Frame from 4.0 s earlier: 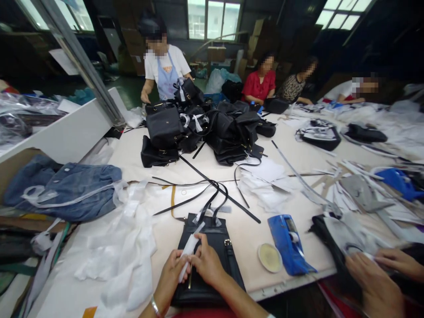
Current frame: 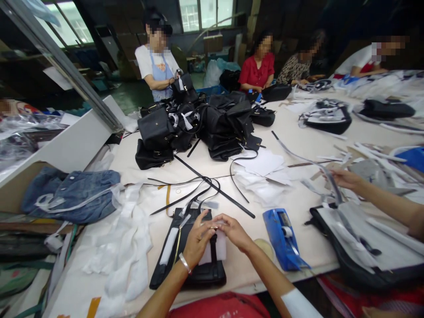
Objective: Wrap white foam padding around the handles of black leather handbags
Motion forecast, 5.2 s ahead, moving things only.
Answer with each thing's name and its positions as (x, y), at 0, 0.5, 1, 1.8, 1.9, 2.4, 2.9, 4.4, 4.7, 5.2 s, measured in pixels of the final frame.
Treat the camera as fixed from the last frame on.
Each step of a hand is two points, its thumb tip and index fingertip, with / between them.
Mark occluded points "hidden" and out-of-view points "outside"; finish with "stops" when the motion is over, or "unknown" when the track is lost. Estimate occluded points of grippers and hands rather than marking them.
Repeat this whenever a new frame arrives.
black leather handbag with long straps: (189, 252) (191, 253) (192, 250) (195, 245) (195, 245) (198, 246) (201, 245) (191, 255) (191, 260) (198, 257)
white foam sheet: (213, 245) (211, 244) (216, 238) (215, 237) (215, 237) (216, 236) (217, 233) (218, 245) (221, 249) (225, 247)
right hand: (220, 226)/(213, 222) (221, 227)/(217, 219) (222, 227)/(218, 221) (223, 226)/(220, 221) (222, 227)/(220, 221) (224, 228)/(222, 222) (224, 228)/(220, 222) (227, 239)/(220, 233) (230, 243)/(223, 235) (234, 241)/(226, 236)

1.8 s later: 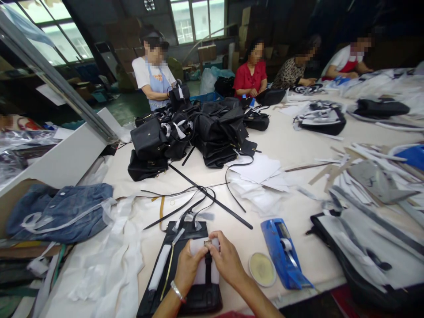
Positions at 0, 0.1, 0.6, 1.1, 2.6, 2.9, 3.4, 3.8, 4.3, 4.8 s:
black leather handbag with long straps: (182, 269) (182, 269) (186, 270) (189, 269) (178, 281) (177, 288) (185, 285) (185, 282) (181, 280) (183, 278)
white foam sheet: (205, 258) (206, 258) (206, 257) (207, 254) (208, 268) (211, 273) (215, 270) stops
right hand: (213, 245)/(210, 239) (213, 246)/(211, 239) (214, 247)/(212, 240) (215, 247)/(211, 240) (217, 261)/(211, 252) (221, 266)/(215, 255) (226, 263)/(218, 257) (228, 264)/(219, 257) (224, 260)/(219, 259) (226, 258)/(221, 258)

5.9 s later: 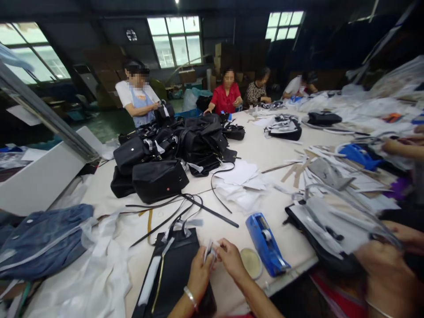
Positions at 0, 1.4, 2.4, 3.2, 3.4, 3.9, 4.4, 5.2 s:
black leather handbag with long straps: (175, 274) (180, 274) (183, 268) (170, 289) (170, 289) (173, 279) (177, 265) (169, 283)
white foam sheet: (210, 253) (211, 269) (214, 269) (209, 271) (211, 270) (208, 264) (206, 259) (202, 266)
left hand: (213, 256)/(214, 254) (218, 258)/(216, 256) (220, 268)/(218, 268) (215, 261)/(212, 262) (216, 260)/(213, 262) (212, 256)/(211, 259) (209, 249)/(210, 254) (201, 263)/(209, 265)
right hand: (215, 249)/(216, 254) (217, 253)/(219, 254) (292, 273)/(292, 277) (289, 297)/(290, 306) (252, 274)/(248, 271) (220, 255)/(217, 249) (218, 248)/(219, 246) (212, 268)/(212, 257)

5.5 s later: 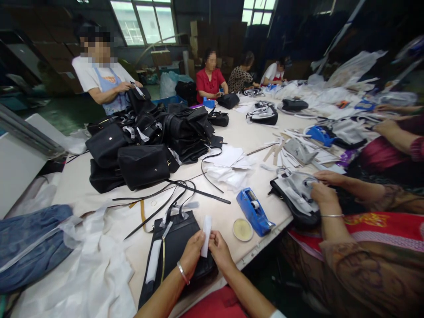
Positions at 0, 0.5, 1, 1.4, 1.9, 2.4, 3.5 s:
black leather handbag with long straps: (176, 254) (177, 255) (179, 251) (178, 254) (179, 246) (180, 234) (183, 233)
left hand: (207, 233)/(213, 232) (209, 233)/(210, 238) (210, 231)/(211, 235) (211, 233)/(208, 235) (215, 237)/(211, 229) (212, 243)/(210, 244) (213, 243)/(210, 248)
right hand: (208, 238)/(208, 233) (207, 244)/(207, 238) (210, 228)/(208, 232) (207, 229)/(208, 231) (207, 233)/(209, 237) (208, 240)/(206, 240) (271, 220)/(274, 225)

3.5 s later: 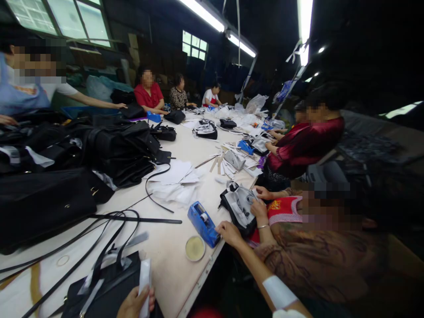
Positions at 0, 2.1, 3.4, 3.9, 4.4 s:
black leather handbag with long straps: (109, 292) (114, 275) (111, 283) (113, 251) (61, 303)
white foam sheet: (144, 284) (150, 274) (146, 250) hidden hidden
right hand: (216, 228)/(219, 232) (159, 284)/(154, 264) (147, 225)/(142, 223) (108, 221)/(110, 219) (69, 202)/(69, 204)

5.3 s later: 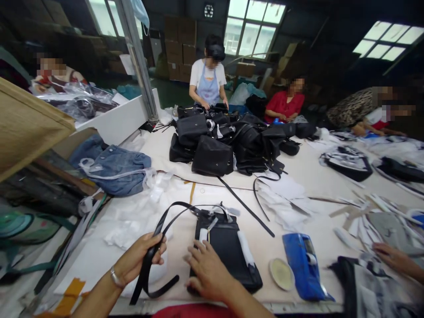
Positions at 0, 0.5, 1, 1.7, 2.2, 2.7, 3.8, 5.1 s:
black leather handbag with long straps: (225, 254) (219, 255) (230, 247) (233, 250) (238, 253) (239, 246) (234, 241) (235, 245)
left hand: (164, 235)/(166, 243) (164, 243)/(170, 245) (160, 241)/(153, 263) (166, 262)/(174, 278) (185, 263)/(189, 274) (156, 267)/(163, 244) (200, 222)/(200, 224) (146, 258)/(147, 251)
right hand: (191, 277)/(188, 258) (182, 264)/(184, 256) (193, 265)/(199, 263) (191, 239)/(190, 245) (192, 225)/(194, 234) (177, 240)/(171, 248) (221, 209)/(220, 212) unknown

